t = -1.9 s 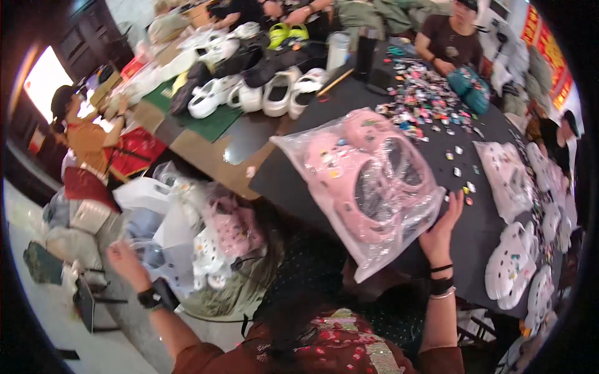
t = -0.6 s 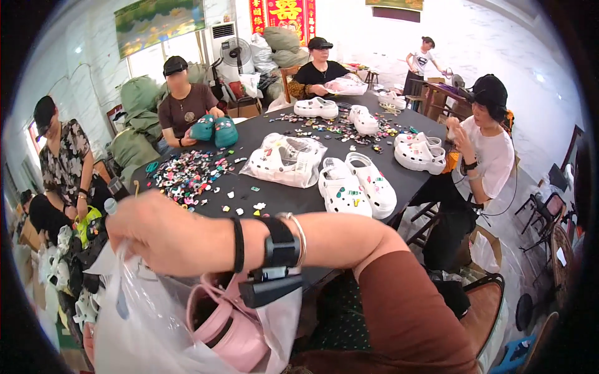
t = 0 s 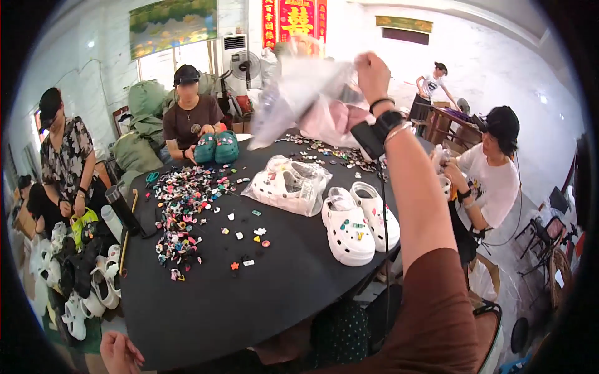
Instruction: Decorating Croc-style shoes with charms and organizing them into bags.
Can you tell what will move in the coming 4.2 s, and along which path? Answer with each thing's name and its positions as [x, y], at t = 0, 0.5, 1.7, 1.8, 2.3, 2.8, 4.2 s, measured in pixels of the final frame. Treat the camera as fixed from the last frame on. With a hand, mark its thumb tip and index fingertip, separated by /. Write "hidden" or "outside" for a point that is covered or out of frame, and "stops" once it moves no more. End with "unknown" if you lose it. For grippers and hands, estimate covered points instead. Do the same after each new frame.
bagged pair of pink clogs: [335, 117] [355, 170] [360, 174] stops
bagged pair of light blue clogs: [285, 98] [337, 143] [332, 149] stops
pair of white clogs with golf charms: [359, 223] [359, 223] [347, 232] [318, 240] [184, 317] [175, 325] [181, 313]
left hand: [120, 336]/[125, 341] [142, 360]/[147, 362] [154, 360]/[158, 364] [153, 358]/[157, 362] [164, 339]/[156, 331] [172, 318]/[153, 300] [169, 301]/[165, 309]
right hand: [356, 61]/[357, 61] [345, 157]/[346, 155] [351, 233]/[344, 217] [330, 243]/[322, 229] [191, 321]/[181, 319] [225, 328]/[197, 302] [246, 331]/[231, 317]

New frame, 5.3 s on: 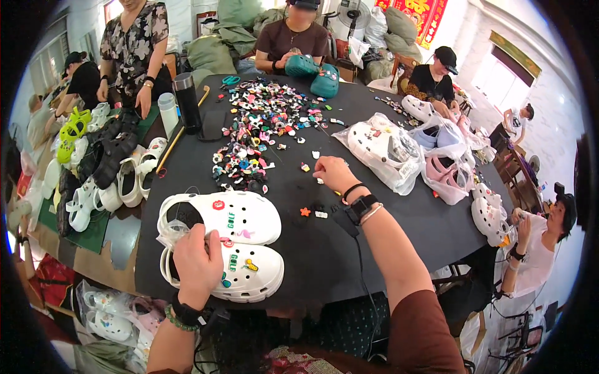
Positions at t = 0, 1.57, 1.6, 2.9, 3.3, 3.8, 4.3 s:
small yellow and pink charm: [305, 167] [249, 209] [249, 209] [248, 195] [251, 205] stops
right hand: [314, 176]/[319, 172] [250, 205]/[248, 203] [251, 205]/[248, 203] [252, 216]/[238, 187] [249, 210]/[244, 189] [331, 191]/[329, 183] [320, 179]/[325, 173]

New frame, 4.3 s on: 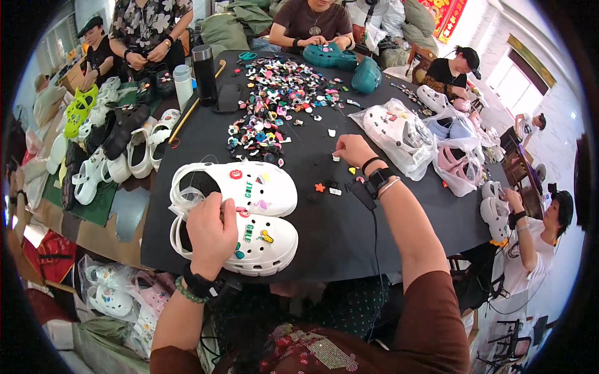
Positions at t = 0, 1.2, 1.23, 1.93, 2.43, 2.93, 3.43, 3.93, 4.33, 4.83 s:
small white charm: [336, 157] [307, 163] [307, 166] [268, 227] [262, 227] [262, 226] [256, 222] [265, 227] stops
right hand: [334, 157]/[339, 152] [311, 163]/[308, 155] [311, 167]/[307, 155] [276, 217]/[272, 212] [272, 219]/[267, 213] [271, 221]/[272, 214] [264, 215]/[258, 211] [276, 217]/[272, 215] [279, 221]/[275, 214] [278, 220]/[278, 215]

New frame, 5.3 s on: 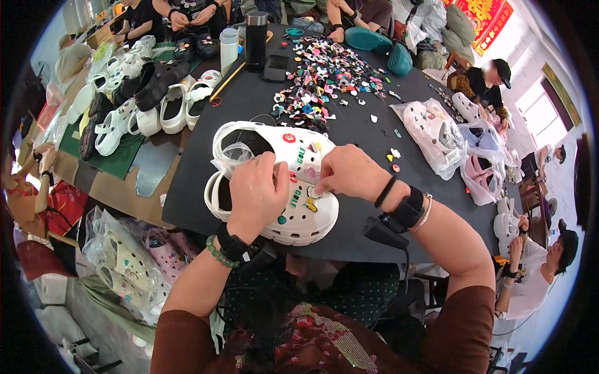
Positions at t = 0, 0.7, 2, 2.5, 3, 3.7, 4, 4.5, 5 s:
small white charm: [314, 192] [314, 192] [310, 190] [312, 189] [310, 196] [312, 192] [309, 190] [303, 189] [308, 181]
left hand: [285, 165]/[272, 172] [287, 166]/[273, 174] [280, 168]/[269, 174] [284, 165]/[273, 172] [286, 169]/[273, 176] [279, 165]/[267, 172] [276, 166]/[265, 170] [235, 173]/[247, 157] [232, 169]/[247, 155]
right hand: [322, 189]/[328, 184] [319, 191]/[329, 187] [315, 194]/[332, 187] [314, 192]/[319, 188] [307, 197]/[302, 184] [346, 203]/[344, 198] [358, 209]/[360, 202] stops

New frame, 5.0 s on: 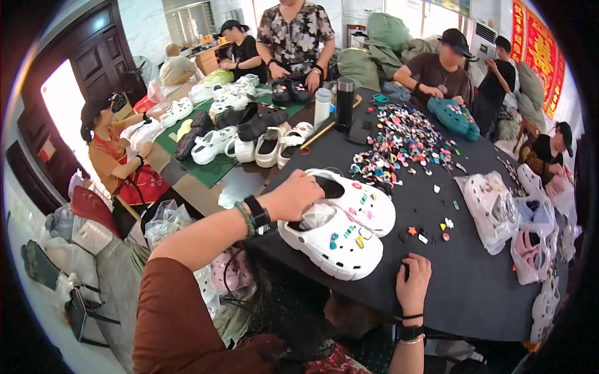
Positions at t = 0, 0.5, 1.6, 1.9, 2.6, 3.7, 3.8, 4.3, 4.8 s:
pair of white clogs with golf charms: [339, 223] [341, 225] [245, 100] stops
pair of beige clogs: [168, 227] [168, 227] [168, 227] [168, 227] [168, 227] [168, 227] [174, 252] [176, 253] [186, 199]
clear plastic slipper bag: [168, 224] [168, 224] [168, 224] [168, 224] [168, 224] [168, 224] [174, 252] [174, 252] [184, 197]
left hand: [306, 208]/[321, 199] [312, 212]/[321, 204] [265, 123]/[258, 116] [272, 134]/[266, 123] outside [184, 256]/[174, 251] [179, 252]/[167, 252] [155, 252]/[154, 252] [141, 184]/[143, 185]
right hand: [404, 269]/[408, 263] [406, 270]/[409, 264] [409, 270]/[410, 264] [407, 273]/[409, 267] [408, 270]/[410, 264] [421, 264]/[422, 257] [422, 264]/[423, 258] [410, 268]/[410, 260] [402, 268]/[404, 263]

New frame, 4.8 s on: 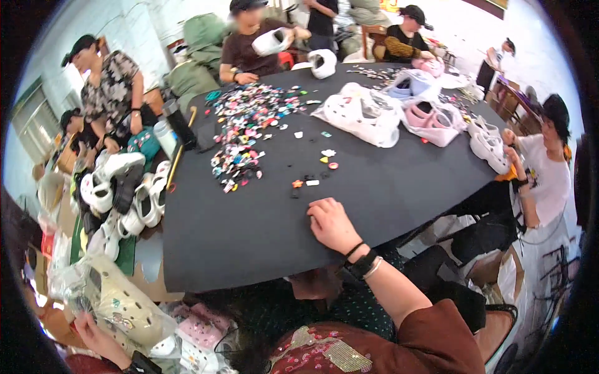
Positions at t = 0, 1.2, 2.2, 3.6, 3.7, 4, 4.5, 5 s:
pair of beige clogs: [117, 301] [249, 239] [255, 242] [284, 236] [281, 235] [280, 236] [294, 214] [279, 224]
clear plastic slipper bag: [114, 301] [259, 242] [260, 243] [207, 255] [206, 256] [204, 261] [160, 250] [173, 247]
left hand: [85, 316]/[87, 316] [176, 244]/[167, 232] [183, 238]/[191, 243] [119, 259]/[126, 261] [118, 260]/[126, 260] [113, 268]/[121, 263] [115, 290]/[120, 287] [149, 284]/[134, 284]
right hand: [314, 220]/[312, 214] [341, 233]/[339, 230] [278, 248]/[276, 238] [333, 251]/[329, 239] [331, 250]/[328, 237] [331, 246]/[335, 234] [324, 227]/[338, 222] [294, 232]/[314, 231]

